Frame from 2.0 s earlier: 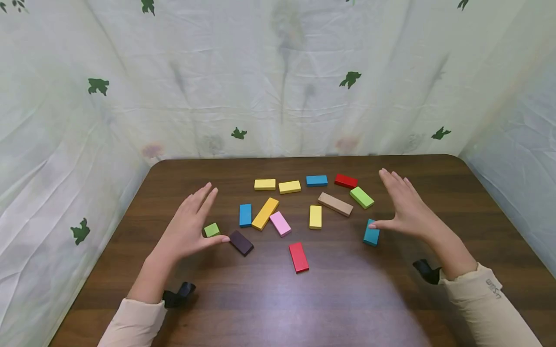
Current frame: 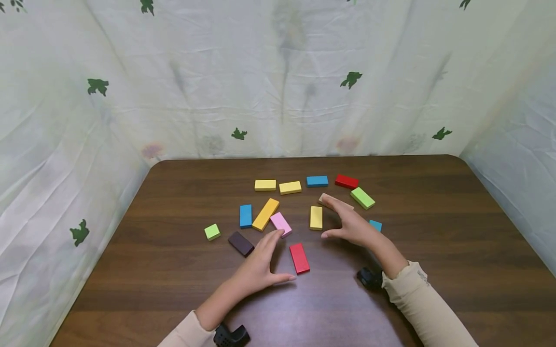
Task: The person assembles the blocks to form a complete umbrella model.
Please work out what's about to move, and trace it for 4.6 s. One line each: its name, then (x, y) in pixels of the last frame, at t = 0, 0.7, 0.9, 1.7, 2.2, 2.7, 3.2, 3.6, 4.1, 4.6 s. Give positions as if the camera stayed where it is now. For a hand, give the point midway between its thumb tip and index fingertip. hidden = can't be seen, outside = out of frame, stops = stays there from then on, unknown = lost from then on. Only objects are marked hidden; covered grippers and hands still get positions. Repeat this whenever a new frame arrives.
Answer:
red block: (300, 258) (300, 258) (300, 257) (300, 255) (302, 254) (308, 255) (309, 253) stops
yellow block: (316, 218) (316, 218) (316, 218) (316, 218) (311, 220) (309, 224) stops
left hand: (282, 252) (287, 257) (289, 256) (290, 254) (292, 254) (297, 254) (299, 252) stops
right hand: (313, 215) (311, 218) (311, 216) (310, 216) (306, 220) (303, 224) (301, 225) stops

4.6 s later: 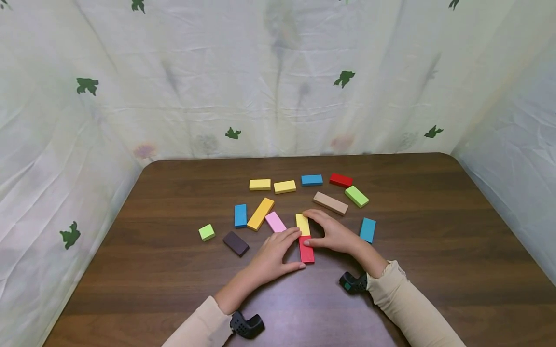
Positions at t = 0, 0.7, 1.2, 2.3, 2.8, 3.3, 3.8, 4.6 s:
right hand: (295, 227) (296, 228) (296, 229) (298, 238) stops

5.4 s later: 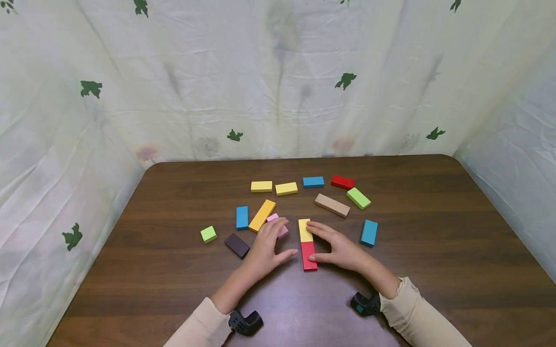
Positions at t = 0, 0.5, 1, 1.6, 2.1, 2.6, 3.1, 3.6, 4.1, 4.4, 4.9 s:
pink block: (280, 227) (280, 227) (278, 225) (279, 220) (285, 213) (290, 208) (292, 207) (297, 206) (301, 207) (302, 209) hidden
left hand: (285, 237) (275, 229) (271, 226) (270, 221) (275, 213) (281, 207) (284, 208) (287, 205) (291, 206) (292, 207) unknown

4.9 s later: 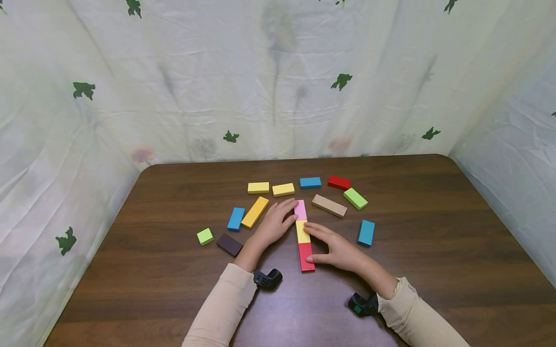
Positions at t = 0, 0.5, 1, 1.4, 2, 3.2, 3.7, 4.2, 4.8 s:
long orange block: (255, 212) (255, 212) (255, 212) (255, 212) (255, 212) (260, 208) (263, 211) (262, 211) (271, 205)

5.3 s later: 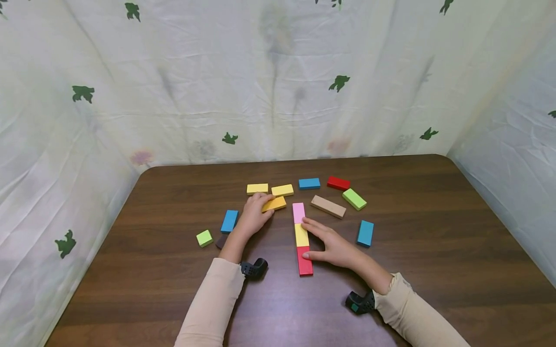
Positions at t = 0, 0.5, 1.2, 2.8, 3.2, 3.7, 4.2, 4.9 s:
long orange block: (273, 204) (270, 206) (278, 201) (281, 200) stops
left hand: (266, 203) (261, 206) (267, 201) (270, 199) (276, 202) (278, 206) (282, 209) (286, 216)

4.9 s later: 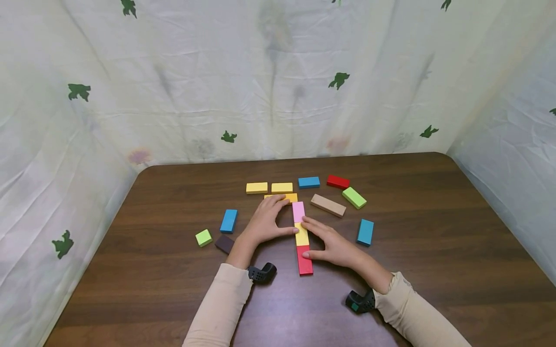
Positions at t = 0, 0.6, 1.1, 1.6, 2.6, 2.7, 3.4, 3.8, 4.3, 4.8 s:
long tan wooden block: (328, 204) (328, 204) (328, 204) (327, 205) (322, 202) (320, 201) (313, 197) stops
right hand: (293, 238) (301, 222) (317, 208) (320, 206) (318, 202) (316, 201) (309, 197) stops

